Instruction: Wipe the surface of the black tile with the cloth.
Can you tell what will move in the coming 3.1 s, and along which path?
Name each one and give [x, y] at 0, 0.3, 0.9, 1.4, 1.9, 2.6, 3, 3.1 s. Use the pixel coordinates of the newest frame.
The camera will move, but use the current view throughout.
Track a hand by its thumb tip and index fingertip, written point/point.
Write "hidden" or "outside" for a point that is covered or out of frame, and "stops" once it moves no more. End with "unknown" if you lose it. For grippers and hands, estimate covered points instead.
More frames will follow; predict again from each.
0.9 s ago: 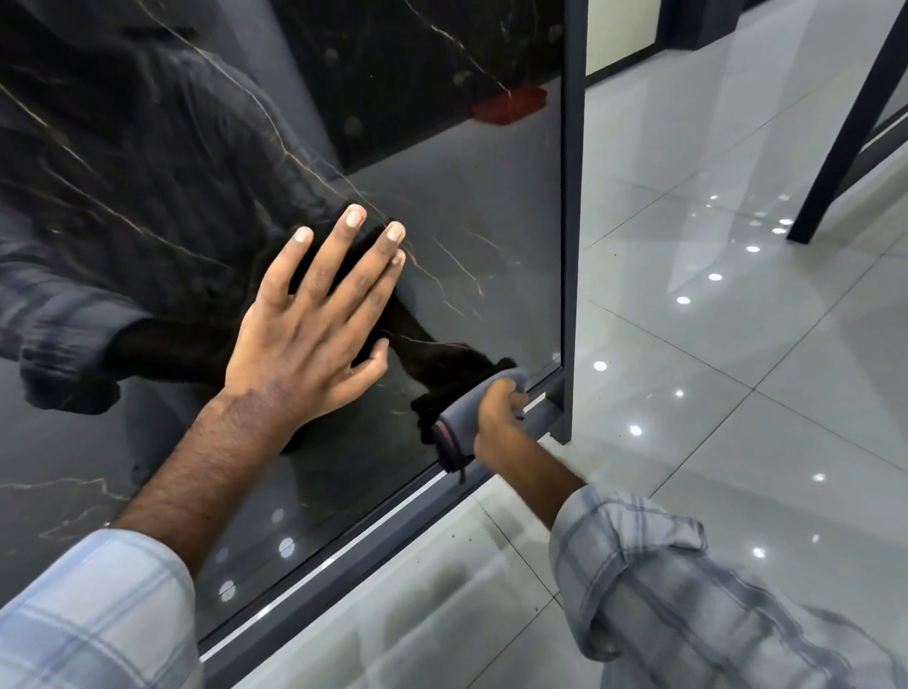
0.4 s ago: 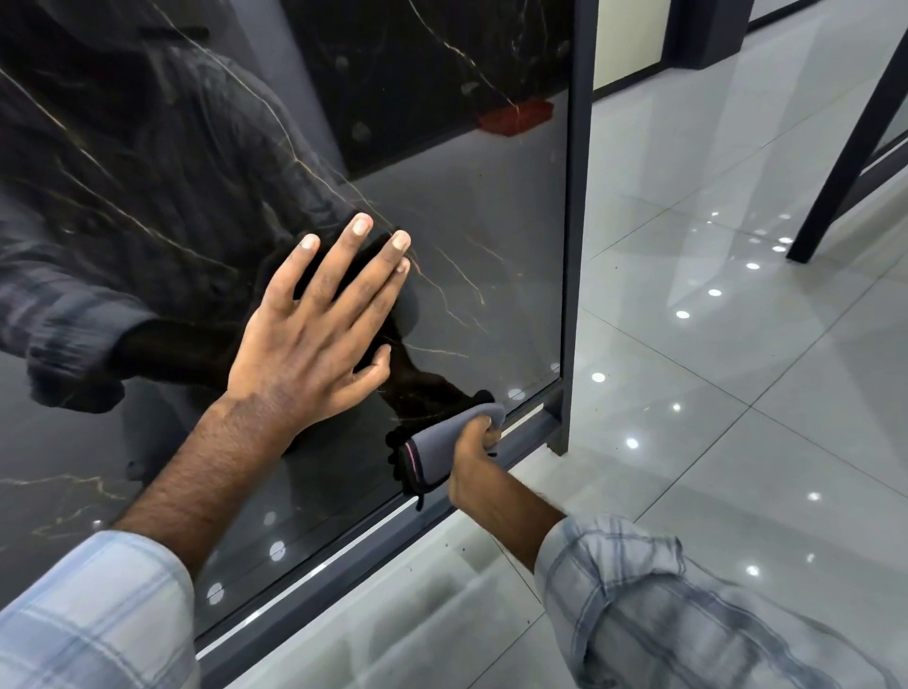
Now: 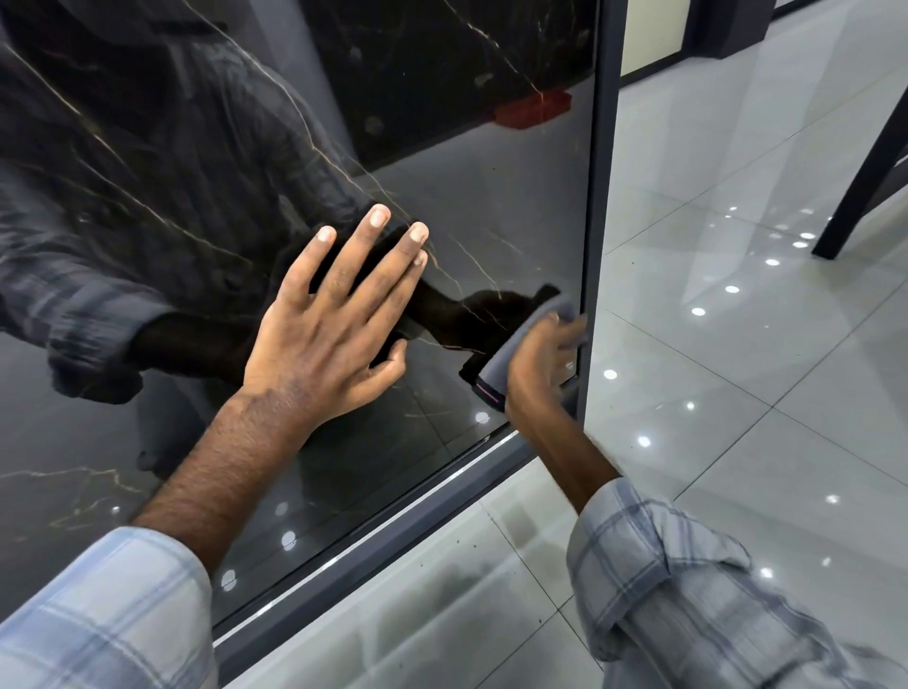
folded grey cloth: [519, 349] [496, 297] [532, 272] [465, 208] [478, 66] outside hidden hidden
left hand: [403, 329]/[411, 237] [402, 326]/[410, 236] [403, 325]/[411, 234] [378, 270]/[366, 154] [260, 123]/outside unknown
right hand: [536, 298]/[555, 306] [483, 318]/[522, 269] [504, 266]/[558, 238] [423, 241]/[472, 153] [426, 136]/outside outside unknown

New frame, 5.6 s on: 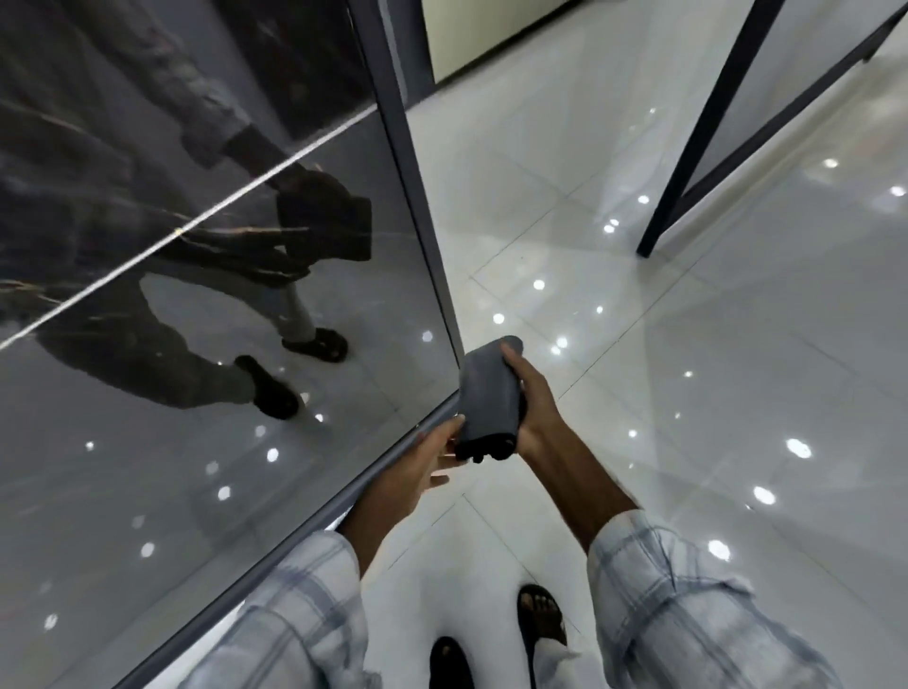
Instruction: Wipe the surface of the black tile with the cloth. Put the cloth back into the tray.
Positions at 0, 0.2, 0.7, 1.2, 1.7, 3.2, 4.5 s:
folded grey cloth: [490, 398] [493, 369] [742, 472] hidden hidden outside outside
left hand: [461, 416]/[468, 430] [477, 394]/[468, 412] [531, 354]/[542, 318] outside outside outside outside
right hand: [499, 348]/[479, 368] [485, 363]/[500, 357] [744, 468]/[779, 477] unknown

